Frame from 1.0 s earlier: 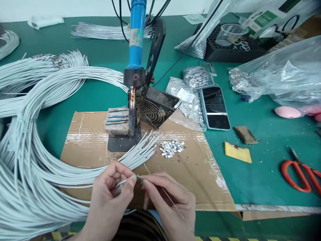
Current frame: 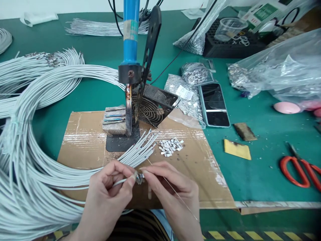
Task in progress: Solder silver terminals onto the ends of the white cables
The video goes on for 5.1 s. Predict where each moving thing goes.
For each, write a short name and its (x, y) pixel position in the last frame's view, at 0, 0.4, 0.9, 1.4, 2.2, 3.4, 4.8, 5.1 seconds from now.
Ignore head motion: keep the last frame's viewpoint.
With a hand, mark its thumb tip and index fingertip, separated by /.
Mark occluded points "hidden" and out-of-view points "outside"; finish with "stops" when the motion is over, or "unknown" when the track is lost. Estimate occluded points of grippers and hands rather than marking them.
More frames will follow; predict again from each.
white cable: (119, 183) (119, 183) (120, 183) (117, 172) (111, 152) (113, 145) stops
small silver terminal: (142, 176) (140, 178) (140, 178) (138, 166) (129, 144) (130, 139) stops
thin solder wire: (173, 189) (171, 190) (171, 191) (170, 185) (165, 171) (168, 164) stops
left hand: (139, 178)/(133, 182) (139, 180)/(133, 182) (141, 179)/(134, 184) (132, 168)/(129, 171) (125, 147)/(124, 150) (127, 140)/(125, 141) stops
right hand: (143, 171)/(140, 167) (141, 173)/(138, 169) (141, 176)/(138, 171) (162, 164)/(153, 152) (146, 149)/(147, 162) (145, 144)/(148, 157) (146, 141)/(149, 155) (146, 142)/(149, 156)

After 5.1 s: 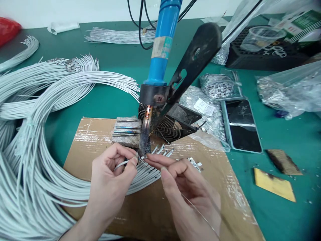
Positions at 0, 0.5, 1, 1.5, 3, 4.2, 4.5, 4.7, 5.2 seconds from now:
white cable: (121, 164) (120, 164) (121, 165) (121, 165) (122, 165) (122, 166) (122, 167) (123, 175) (135, 200)
small silver terminal: (142, 159) (142, 158) (142, 159) (143, 159) (143, 159) (143, 159) (143, 161) (143, 165) (149, 185)
thin solder wire: (190, 202) (189, 203) (189, 203) (188, 202) (184, 200) (183, 199) (183, 200) (189, 202) (184, 217)
left hand: (137, 159)/(136, 163) (137, 158)/(135, 162) (137, 160)/(136, 164) (138, 160)/(137, 162) (138, 159)/(137, 164) (139, 160)/(137, 164) (139, 162)/(136, 165) (141, 166)/(137, 171) (152, 194)/(142, 196)
right hand: (161, 165)/(164, 184) (160, 163)/(163, 184) (159, 164)/(164, 183) (159, 164)/(163, 183) (156, 164)/(161, 182) (156, 164)/(160, 181) (155, 166)/(160, 182) (166, 164)/(163, 169) (153, 176)/(153, 191)

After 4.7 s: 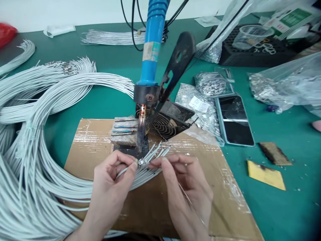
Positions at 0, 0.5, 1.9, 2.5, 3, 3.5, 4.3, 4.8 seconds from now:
white cable: (122, 172) (134, 195) (142, 211) (141, 211) (142, 225) hidden hidden hidden
small silver terminal: (141, 162) (147, 181) (152, 191) (151, 193) (158, 216) hidden hidden hidden
thin solder wire: (185, 194) (181, 209) (187, 216) (188, 226) (201, 206) (247, 223) (230, 227) hidden
small silver terminal: hidden hidden hidden hidden hidden hidden (180, 174) (186, 174)
left hand: (139, 163)/(135, 168) (150, 189)/(141, 191) (133, 217)/(133, 230) (131, 215)/(130, 226) (134, 225)/(134, 236) (101, 193)/(106, 193) (101, 202)/(106, 194) (104, 198)/(111, 195)
right hand: (163, 160)/(160, 165) (151, 172)/(151, 187) (155, 181)/(157, 201) (156, 186)/(157, 202) (206, 188)/(170, 183) (247, 191)/(202, 190) (184, 175)/(181, 175) (189, 177)/(191, 174)

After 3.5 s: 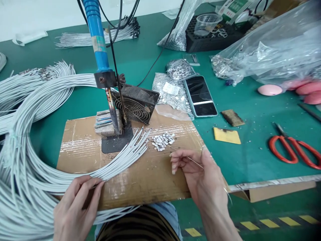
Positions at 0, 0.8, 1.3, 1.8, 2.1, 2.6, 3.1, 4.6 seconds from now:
thin solder wire: (203, 168) (198, 178) hidden hidden hidden hidden (152, 218) (169, 210)
white cable: hidden hidden hidden hidden outside (111, 220) (106, 213) (111, 213)
small silver terminal: hidden (160, 150) (167, 149) (167, 154) (172, 152) (149, 198) (120, 212) (132, 214)
left hand: (96, 182)/(99, 180) (96, 188)/(100, 181) (98, 186)/(104, 181) (93, 197)/(100, 199) outside (116, 211)/(115, 211) (113, 206)/(114, 214) (128, 202)/(124, 220)
right hand: (201, 146)/(175, 155) (164, 150)/(162, 150) (168, 150)/(171, 149) (167, 157)/(171, 151) (172, 158)/(174, 151) (146, 198)/(147, 193) (120, 204)/(111, 204) (125, 211)/(127, 219)

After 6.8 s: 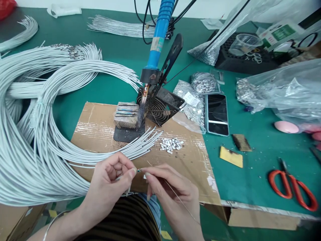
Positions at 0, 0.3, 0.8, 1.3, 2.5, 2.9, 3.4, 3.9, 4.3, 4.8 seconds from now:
thin solder wire: (176, 194) (174, 193) (174, 196) (171, 195) (182, 184) (175, 181) (171, 178) (171, 177) (163, 165) (161, 165)
white cable: (121, 177) (121, 177) (121, 175) (121, 176) (120, 173) (122, 172) (123, 169) (123, 168) (122, 159) (122, 145)
small silver terminal: (145, 177) (145, 177) (145, 177) (144, 177) (152, 169) (145, 167) (142, 166) (141, 165) (142, 154) (139, 139)
left hand: (136, 167)/(132, 175) (136, 166)/(131, 174) (137, 168)/(132, 172) (136, 167)/(132, 174) (136, 166)/(134, 171) (138, 166)/(137, 171) (140, 166)/(138, 170) (140, 166)/(137, 170) (136, 155)/(134, 158) (138, 140)/(134, 144)
right hand: (147, 174)/(140, 169) (146, 175)/(140, 170) (148, 176)/(141, 169) (146, 177)/(139, 170) (153, 170)/(155, 170) (146, 166)/(146, 167) (143, 164)/(141, 159) (144, 164)/(141, 160) (166, 157)/(159, 162) (150, 149)/(151, 159)

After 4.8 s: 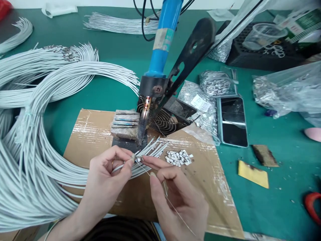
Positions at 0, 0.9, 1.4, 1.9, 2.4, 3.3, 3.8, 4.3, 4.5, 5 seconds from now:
thin solder wire: (168, 199) (175, 184) stops
white cable: (118, 167) (119, 154) stops
small silver terminal: (139, 159) (140, 148) stops
left hand: (137, 161)/(133, 166) (135, 145)/(132, 152) (137, 147)/(133, 151) (137, 147)/(133, 150) (137, 147)/(132, 150) (135, 145)/(131, 151) (137, 149)/(133, 152) (137, 147)/(132, 151) (136, 149)/(131, 152) (135, 146)/(132, 152)
right hand: (153, 173)/(154, 188) (152, 157)/(154, 168) (153, 155)/(155, 169) (152, 156)/(154, 169) (152, 156)/(155, 168) (151, 155)/(154, 168) stops

